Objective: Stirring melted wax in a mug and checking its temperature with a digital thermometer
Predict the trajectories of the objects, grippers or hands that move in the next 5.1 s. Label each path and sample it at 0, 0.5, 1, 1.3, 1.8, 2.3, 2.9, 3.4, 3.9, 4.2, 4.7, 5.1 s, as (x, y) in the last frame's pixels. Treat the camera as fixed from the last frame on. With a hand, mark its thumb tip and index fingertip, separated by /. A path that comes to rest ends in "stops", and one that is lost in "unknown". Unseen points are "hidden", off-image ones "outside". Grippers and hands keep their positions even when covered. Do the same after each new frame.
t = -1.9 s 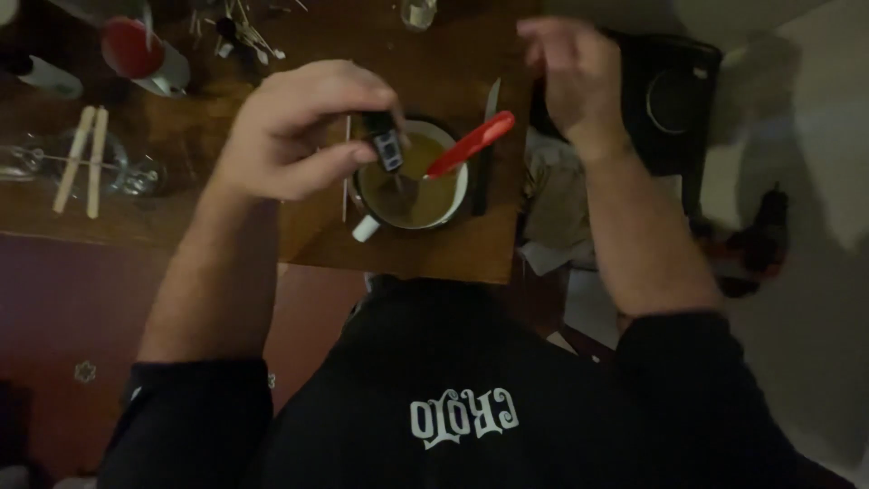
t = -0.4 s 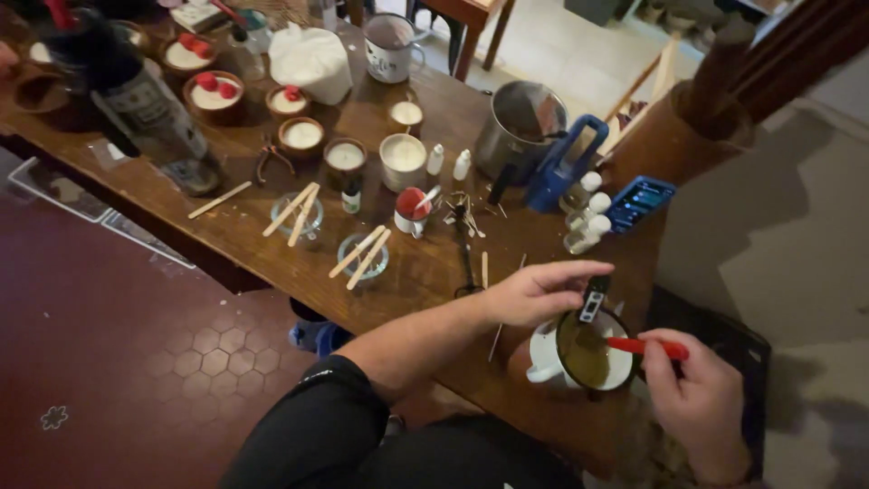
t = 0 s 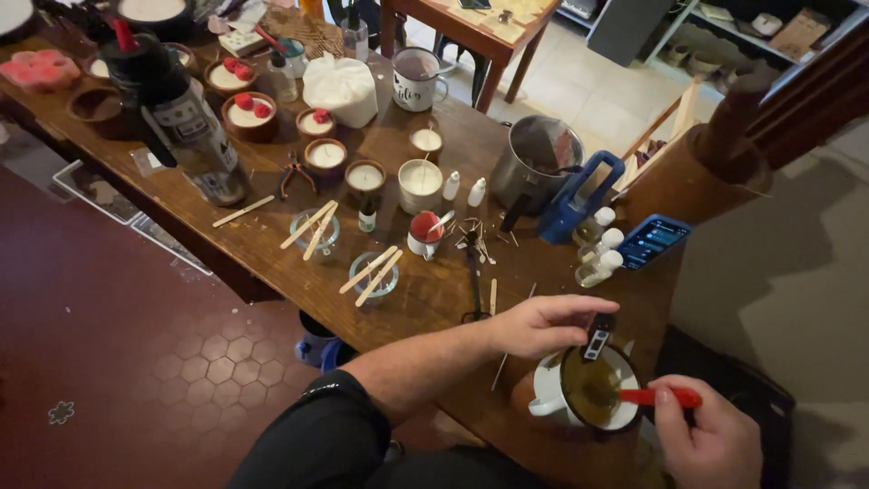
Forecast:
red-handled spoon: (638, 397) (635, 392) (632, 389) (628, 404) (632, 394) (630, 389) (616, 380) (610, 381) (607, 383) (628, 385) (620, 380) (628, 384)
right hand: (664, 392)/(655, 384) (659, 389)/(647, 382) (656, 386)/(645, 379) (652, 394)/(637, 390) (656, 388)/(645, 381) (654, 382)/(642, 376) (640, 382)/(627, 374) (636, 386)/(625, 375) (636, 385)/(622, 378) (647, 382)/(640, 375) (640, 383)/(630, 373) (652, 379)/(640, 374)

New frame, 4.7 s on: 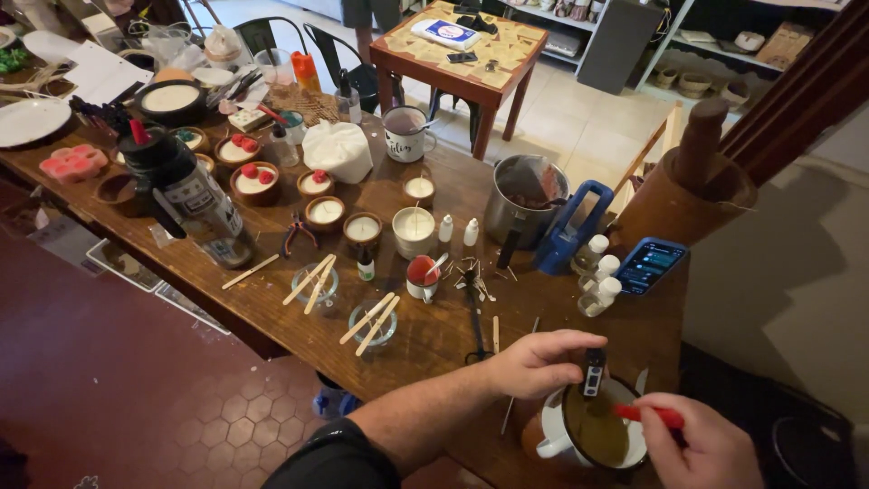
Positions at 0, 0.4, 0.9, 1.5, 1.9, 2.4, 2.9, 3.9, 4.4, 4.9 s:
right hand: (645, 414)/(635, 404) (659, 409)/(645, 405) (657, 418)/(647, 410) (652, 423)/(639, 411) (660, 420)/(647, 415) (663, 416)/(644, 411) (658, 416)/(648, 410) stops

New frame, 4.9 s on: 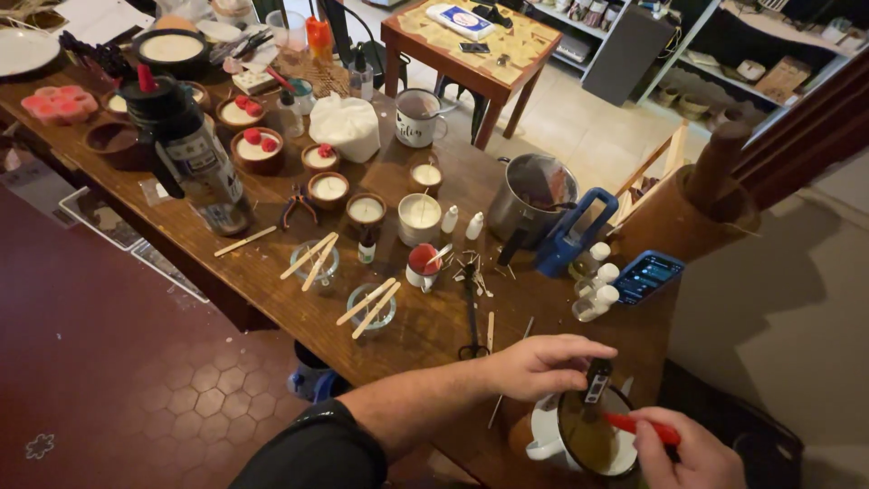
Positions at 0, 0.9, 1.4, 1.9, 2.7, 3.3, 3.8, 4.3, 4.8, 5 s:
red-handled spoon: (623, 422) (626, 425) (622, 425) (617, 427) (633, 423) (617, 437) (613, 444) (623, 454) (630, 451) (626, 434)
left hand: (583, 382)/(611, 353) (583, 385)/(612, 356) (581, 387)/(610, 357) (581, 387)/(611, 357) (577, 387)/(605, 360) (576, 398)/(601, 375) (573, 396)/(599, 368) stops
right hand: (644, 425)/(633, 414) (651, 428)/(636, 418) (642, 428)/(628, 418) (641, 433)/(628, 422) (648, 418)/(640, 427) (640, 445)/(631, 436) (633, 443)/(621, 433) (644, 448)/(635, 441) (651, 448)/(639, 440) (644, 438)/(634, 430)

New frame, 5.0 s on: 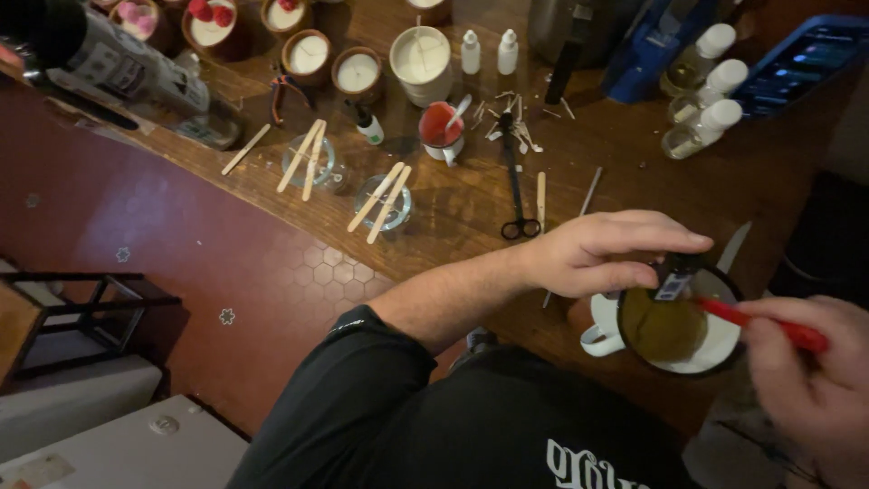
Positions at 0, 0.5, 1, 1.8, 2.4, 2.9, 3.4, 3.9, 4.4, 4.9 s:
red-handled spoon: (729, 314) (713, 315) (709, 328) (719, 311) (735, 331) (749, 315) (726, 307) (709, 318) (722, 328) (742, 314)
right hand: (756, 320)/(742, 308) (745, 322)/(725, 313) (741, 329)/(725, 325) (746, 315)/(729, 312) (762, 318)/(746, 326) (763, 308)/(750, 314) (744, 310)/(730, 310) (737, 316)/(720, 314) (748, 317)/(725, 326) (760, 306)/(742, 312)

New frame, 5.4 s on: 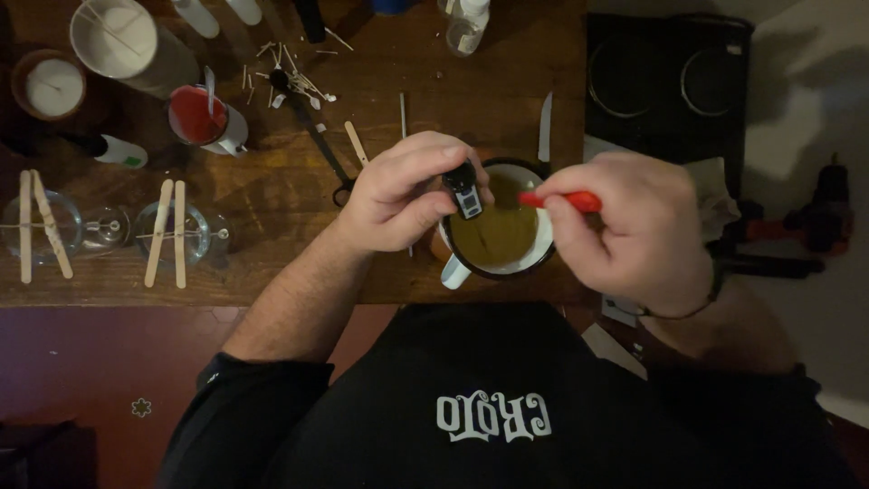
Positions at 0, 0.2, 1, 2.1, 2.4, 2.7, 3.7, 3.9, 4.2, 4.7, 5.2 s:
black digital probe thermometer: (467, 198) (467, 197) (468, 195) (461, 181) (470, 189) (461, 190) (443, 191) (443, 198) (426, 191) (444, 201) (474, 209)
red-handled spoon: (536, 200) (533, 223) (522, 227) (568, 225) (573, 249) (587, 218) (596, 191) (584, 205) (585, 195) (585, 199) (590, 201)
left hand: (446, 203)/(462, 153) (445, 202)/(462, 153) (447, 201)/(464, 151) (441, 191)/(445, 117) (442, 192)/(458, 136) (444, 201)/(447, 143) (431, 208)/(411, 147) (425, 216)/(407, 154) (415, 215)/(390, 159) (430, 220)/(406, 165) (458, 226)/(444, 169)
right hand: (548, 192)/(538, 198) (550, 201)/(539, 213) (540, 210)/(529, 215) (596, 220)/(579, 217) (592, 242)/(572, 233) (596, 206)/(588, 203) (590, 199)/(595, 192) (578, 213)/(584, 205) (584, 199)/(596, 195) (584, 208)/(592, 205) (586, 207)/(599, 205)

